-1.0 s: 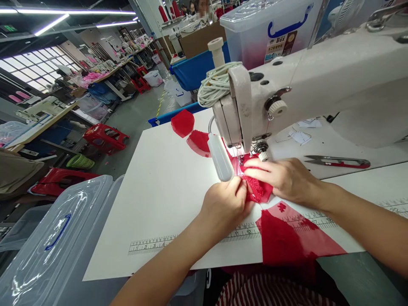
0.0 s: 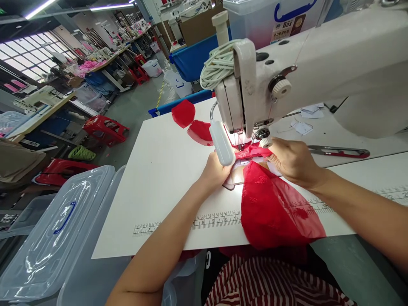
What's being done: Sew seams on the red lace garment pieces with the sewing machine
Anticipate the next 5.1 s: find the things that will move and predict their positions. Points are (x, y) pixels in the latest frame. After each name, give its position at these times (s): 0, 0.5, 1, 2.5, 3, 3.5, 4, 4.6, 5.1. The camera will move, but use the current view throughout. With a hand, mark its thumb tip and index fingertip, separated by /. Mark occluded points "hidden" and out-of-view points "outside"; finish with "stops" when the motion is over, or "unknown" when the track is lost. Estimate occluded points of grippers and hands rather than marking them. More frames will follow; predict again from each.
red lace and mesh garment piece: (251, 152) (252, 155) (253, 158) (256, 162) (255, 161) (246, 160) (245, 159) (242, 155) (242, 152)
left hand: (236, 157)/(238, 161) (240, 164)/(231, 171) (240, 170)/(242, 172) (261, 194)/(251, 172) (265, 203)/(250, 170) (261, 196)/(245, 164) (267, 210)/(248, 169) (259, 188)/(244, 161) (227, 159)/(236, 162)
right hand: (263, 151)/(268, 159) (266, 152)/(268, 161) (268, 163)/(252, 164) (280, 170)/(272, 174) (276, 171)/(274, 173) (280, 166)/(270, 168) (275, 162)/(264, 165) (258, 158)/(254, 156) (260, 159)/(251, 163)

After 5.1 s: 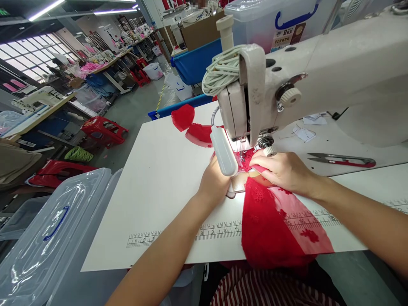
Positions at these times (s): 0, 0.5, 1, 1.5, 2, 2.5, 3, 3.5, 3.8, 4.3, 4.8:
red lace and mesh garment piece: (280, 223) (280, 223) (283, 222) (281, 217) (278, 215) (275, 218) (285, 253) (303, 264) hidden (302, 270) hidden
left hand: (228, 166)/(237, 169) (265, 201)/(249, 171) (268, 204)/(247, 172) (266, 199)/(245, 166) (266, 202)/(245, 170) (244, 180)/(239, 167) (248, 213)/(239, 215) (275, 218)/(262, 226) (308, 245)/(292, 222) (279, 224)/(266, 253) (259, 203)/(279, 207)
right hand: (262, 166)/(252, 170) (264, 167)/(257, 173) (266, 166)/(263, 172) (263, 163)/(259, 168) (266, 167)/(252, 168) (266, 162)/(257, 165) (283, 216)/(278, 218) (275, 259)/(277, 246) (338, 229)/(325, 226) (289, 276)/(281, 278) (316, 213)/(272, 213)

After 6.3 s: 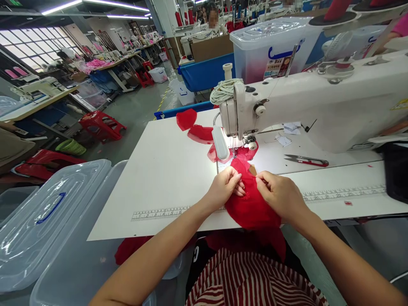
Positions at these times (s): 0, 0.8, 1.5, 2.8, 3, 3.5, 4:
red lace and mesh garment piece: (251, 197) (254, 199) (251, 192) stops
left hand: (243, 174)/(238, 181) (241, 184)/(234, 170) (236, 169)/(234, 174) (229, 168)/(233, 161) (228, 168)/(232, 162) (226, 167)/(230, 162) (231, 169)/(233, 173)
right hand: (259, 181)/(261, 188) (247, 174)/(238, 177) (250, 172)/(236, 167) (250, 169)/(237, 163) (249, 167)/(237, 163) (250, 165)/(238, 161) (245, 167)/(238, 162)

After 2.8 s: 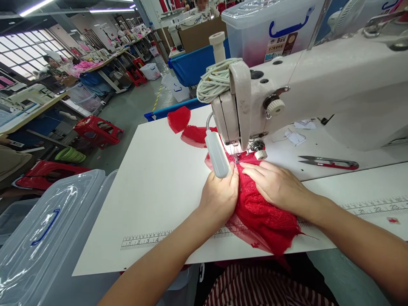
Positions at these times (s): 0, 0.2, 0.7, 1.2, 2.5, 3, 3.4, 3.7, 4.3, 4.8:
red lace and mesh garment piece: (263, 208) (262, 209) (261, 208) (261, 207) (262, 201) (261, 194) (260, 195) (259, 195) (258, 190) (256, 186)
left hand: (232, 179)/(237, 169) (231, 179)/(235, 170) (229, 177)/(234, 170) (235, 182)/(238, 185) (254, 205)/(242, 175) (252, 202)/(241, 172) (251, 203)/(244, 179) (253, 209)/(243, 179) (251, 201)/(241, 173) (253, 206)/(241, 175)
right hand: (258, 178)/(241, 171) (258, 176)/(242, 171) (259, 174)/(243, 169) (252, 178)/(243, 170) (266, 175)/(250, 175) (260, 170)/(246, 170) (262, 180)/(251, 184) (263, 179)/(254, 184) (259, 174)/(251, 175) (258, 174)/(246, 171)

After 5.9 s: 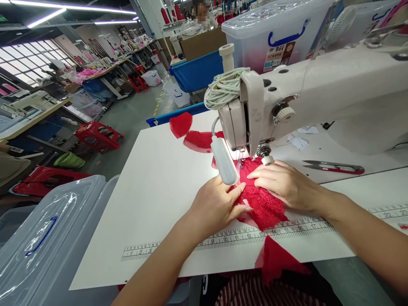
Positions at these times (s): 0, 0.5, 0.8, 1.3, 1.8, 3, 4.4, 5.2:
red lace and mesh garment piece: (259, 196) (263, 195) (262, 196) (262, 195) (261, 192) (258, 181) (260, 168) (260, 188)
left hand: (250, 207)/(242, 186) (257, 212)/(249, 187) (254, 208)/(249, 190) (253, 210)/(248, 191) (257, 216)/(247, 186) (250, 194)/(245, 201) (236, 177)/(237, 180) (244, 187)/(246, 186)
right hand: (264, 185)/(254, 190) (269, 180)/(259, 190) (271, 181)/(261, 192) (271, 182)/(260, 192) (271, 178)/(262, 189) (263, 196)/(254, 185) (277, 167)/(268, 162) (269, 181)/(260, 190)

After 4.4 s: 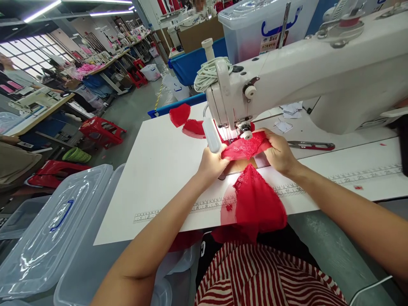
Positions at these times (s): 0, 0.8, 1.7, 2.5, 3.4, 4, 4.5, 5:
red lace and mesh garment piece: (245, 147) (245, 164) (244, 163) (244, 162) (241, 160) (242, 159) (239, 148) (239, 147)
left hand: (225, 156)/(227, 159) (231, 164)/(234, 164) (245, 186)/(236, 161) (242, 180)/(234, 158) (244, 182)/(233, 156) (234, 167)/(232, 161) (223, 154)/(232, 151) (228, 152)/(227, 158)
right hand: (257, 145)/(250, 140) (251, 157)/(244, 166) (249, 161)/(249, 166) (257, 158)/(249, 161) (259, 157)/(247, 158) (263, 155)/(242, 153) (249, 151)/(252, 159) (256, 145)/(247, 145)

